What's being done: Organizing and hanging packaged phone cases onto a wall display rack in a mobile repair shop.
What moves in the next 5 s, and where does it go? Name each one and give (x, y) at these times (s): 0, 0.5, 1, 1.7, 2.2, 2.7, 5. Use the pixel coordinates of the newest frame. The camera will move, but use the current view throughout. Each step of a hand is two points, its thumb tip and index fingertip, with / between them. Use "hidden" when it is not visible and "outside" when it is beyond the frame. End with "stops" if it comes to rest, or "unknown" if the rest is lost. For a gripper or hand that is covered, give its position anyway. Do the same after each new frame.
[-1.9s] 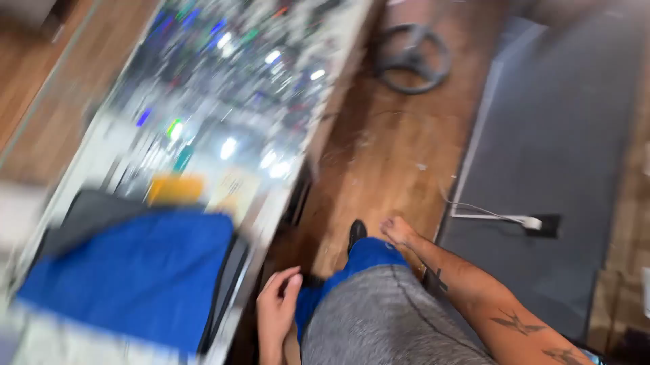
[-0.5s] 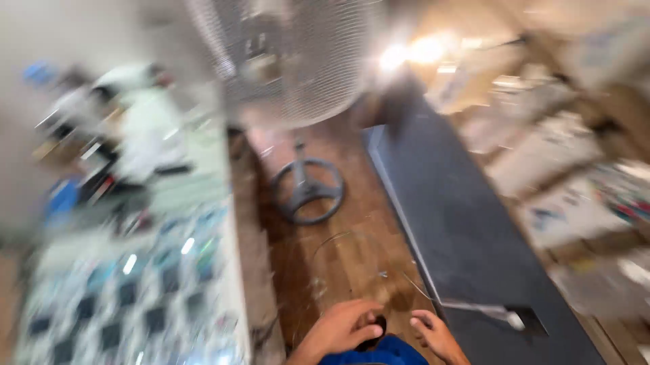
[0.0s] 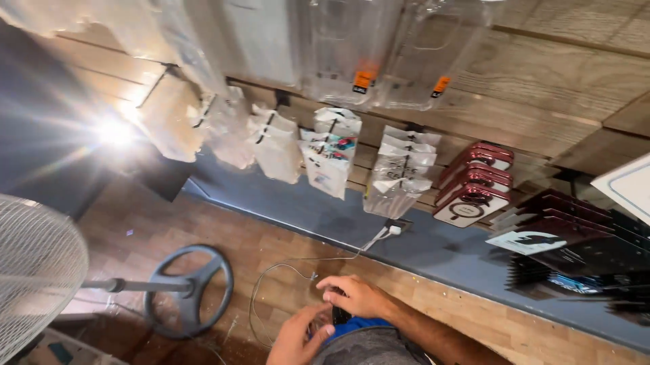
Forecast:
clear phone case packet with orange header: (427, 51) (427, 51) (427, 51) (448, 30) (454, 35) (457, 35) (444, 55)
left hand: (333, 329)/(331, 305) (350, 289)/(354, 277) (314, 276)/(318, 269) (301, 275)/(308, 266) (301, 273)/(308, 265) (307, 274)/(312, 267) (310, 277)/(315, 270)
right hand: (326, 295)/(318, 287) (377, 227)/(368, 218) (457, 114)/(456, 114) outside/(562, 14) outside/(553, 15) outside outside

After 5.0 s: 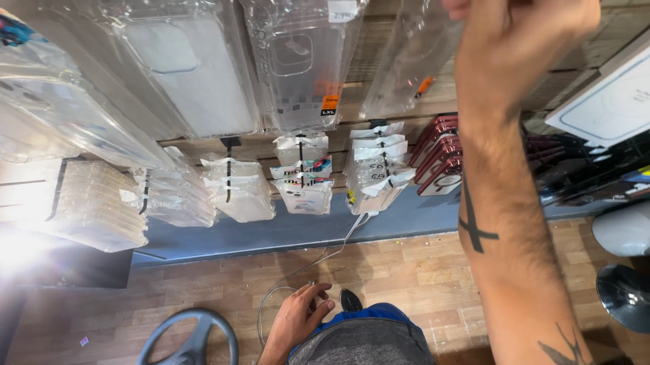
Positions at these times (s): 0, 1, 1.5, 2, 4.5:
clear phone case packet with orange header: (411, 53) (346, 259) (327, 274) (331, 287) (307, 319)
bunch of orange-topped case packets on a hook: (303, 61) (303, 61) (303, 61) (303, 61) (344, 74)
black metal display hook: hidden (360, 277) (317, 288) (320, 308) (285, 345)
left hand: (333, 300)/(332, 289) (338, 258)/(339, 230) (308, 270)/(318, 262) (310, 285)/(319, 274) (284, 317)/(299, 317)
right hand: outside (363, 282)/(370, 281) (379, 263)/(378, 261) (424, 195)/(413, 185) outside/(421, 25)

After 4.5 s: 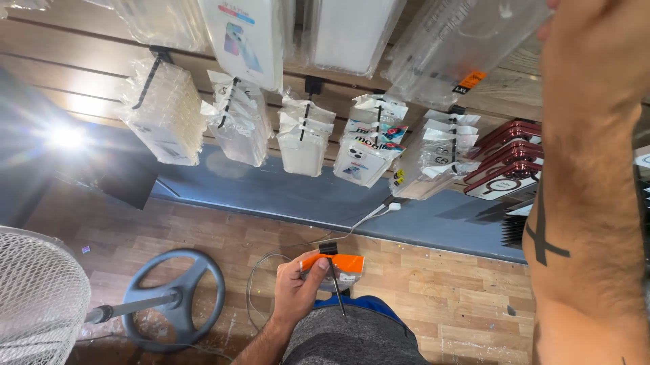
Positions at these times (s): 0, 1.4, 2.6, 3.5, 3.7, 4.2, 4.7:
clear phone case packet with orange header: (340, 272) (484, 334) outside outside outside outside outside
bunch of orange-topped case packets on a hook: (462, 46) outside outside outside outside outside outside
black metal display hook: (335, 279) (475, 338) outside outside outside outside outside
left hand: (325, 261)/(333, 267) (481, 318)/(474, 318) outside outside outside outside outside
right hand: outside/(558, 16) outside outside outside outside outside outside

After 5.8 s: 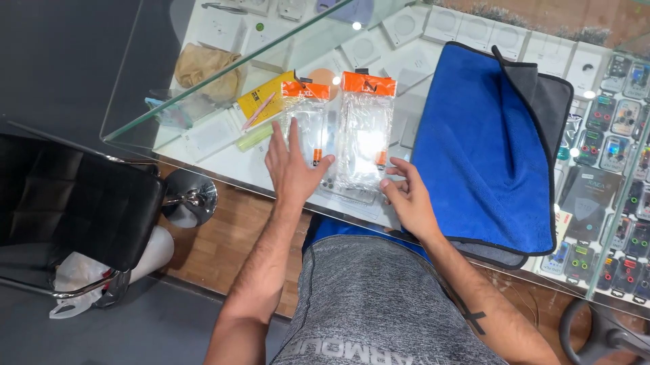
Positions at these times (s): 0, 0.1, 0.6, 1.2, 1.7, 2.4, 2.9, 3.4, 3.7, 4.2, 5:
clear phone case packet with orange header: (307, 130) (306, 128) (293, 113) (281, 115) (285, 151) (203, 188) (198, 183) (308, 155) (348, 197) (416, 206) (467, 180)
black metal display hook: (303, 81) (303, 81) (293, 62) (300, 88) (322, 95) (252, 27) (244, 56) stops
blue and gray microfiber cloth: (493, 150) (493, 150) (493, 150) (493, 150) (493, 150) (493, 150) (493, 150) (493, 150) (493, 150) (485, 158) (498, 162)
left hand: (328, 156)/(291, 118) (326, 157)/(293, 118) (306, 149)/(277, 107) (294, 145)/(268, 112) (296, 182)/(274, 148) (213, 213)/(196, 191) (216, 207)/(190, 182) (305, 184)/(278, 137) (345, 196)/(362, 163) (394, 180)/(429, 170) (456, 146)/(488, 148)
right hand: (385, 181)/(393, 160) (388, 182)/(397, 161) (391, 182)/(401, 161) (397, 181)/(401, 166) (309, 120)/(325, 84) (255, 34)/(253, 31) (252, 73)/(258, 63) (320, 178)/(318, 159) (365, 211)/(360, 189) (537, 126)/(575, 103) (533, 213)/(535, 205)

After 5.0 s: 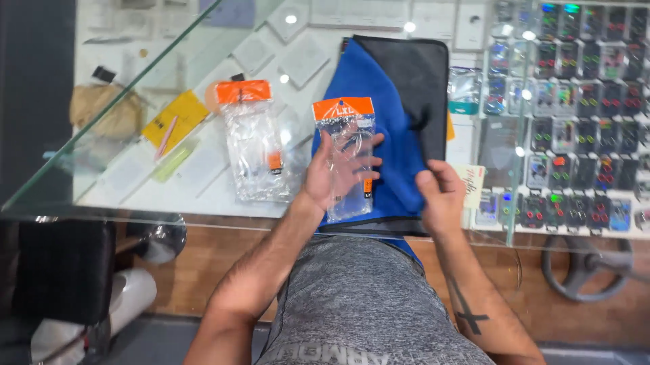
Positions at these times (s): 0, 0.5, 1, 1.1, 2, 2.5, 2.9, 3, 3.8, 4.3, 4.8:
clear phone case packet with orange header: (346, 160) (327, 112) (333, 204) (336, 198) (365, 145) (335, 126) (333, 162) (335, 161) (323, 138) (513, 99) (504, 111)
blue and gray microfiber cloth: (394, 132) (383, 141) (386, 138) (388, 136) (389, 136) (387, 140) (389, 134) (391, 135) (383, 140) stops
left hand: (321, 131)/(361, 124) (310, 113)/(346, 106) (324, 148)/(363, 141) (336, 155)/(358, 134) (354, 139)/(339, 114) (302, 122)/(344, 116) (320, 139)/(350, 129) (311, 141)/(337, 126) (328, 132)/(308, 110) (311, 155)/(302, 136) (258, 149)/(223, 123)
right hand: (420, 176)/(423, 168) (329, 215)/(317, 198) (318, 158)/(313, 129) (328, 143)/(322, 118) (402, 145)/(397, 136) (317, 190)/(306, 171) (335, 134)/(330, 108) (352, 124)/(348, 103) (326, 197)/(342, 155) (496, 142)/(510, 128) (463, 142)/(467, 134)

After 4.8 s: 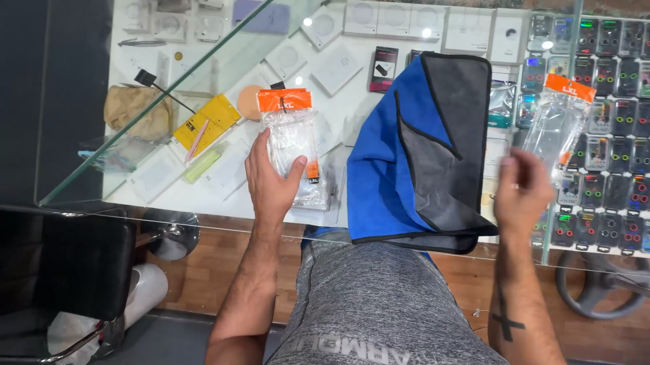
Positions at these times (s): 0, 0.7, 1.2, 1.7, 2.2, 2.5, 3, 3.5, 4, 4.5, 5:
clear phone case packet with orange header: (292, 144) (275, 143) (262, 133) (319, 143) (380, 151) (386, 143) (392, 118) (377, 172) (350, 115) (369, 137) (374, 127)
blue and gray microfiber cloth: (421, 157) (415, 153) (417, 154) (419, 151) (438, 153) (441, 158) (438, 158) (436, 155) (430, 156) (433, 158) (436, 164)
left hand: (301, 159)/(267, 133) (268, 154)/(236, 129) (240, 142)/(234, 124) (296, 143)/(296, 140) (362, 147)/(378, 123) (365, 144)/(372, 117) (347, 139)/(384, 128) (366, 165)/(381, 136) (325, 136)/(342, 103) (368, 145)/(340, 111) (342, 135)/(388, 133)
right hand: (509, 161)/(513, 153) (405, 148)/(412, 133) (408, 148)/(412, 138) (456, 146)/(455, 144) (424, 157)/(420, 153) (389, 181)/(387, 156) (362, 189)/(357, 158) (394, 134)/(393, 102) (352, 206)/(346, 180) (426, 173)/(409, 176) (360, 205)/(352, 177)

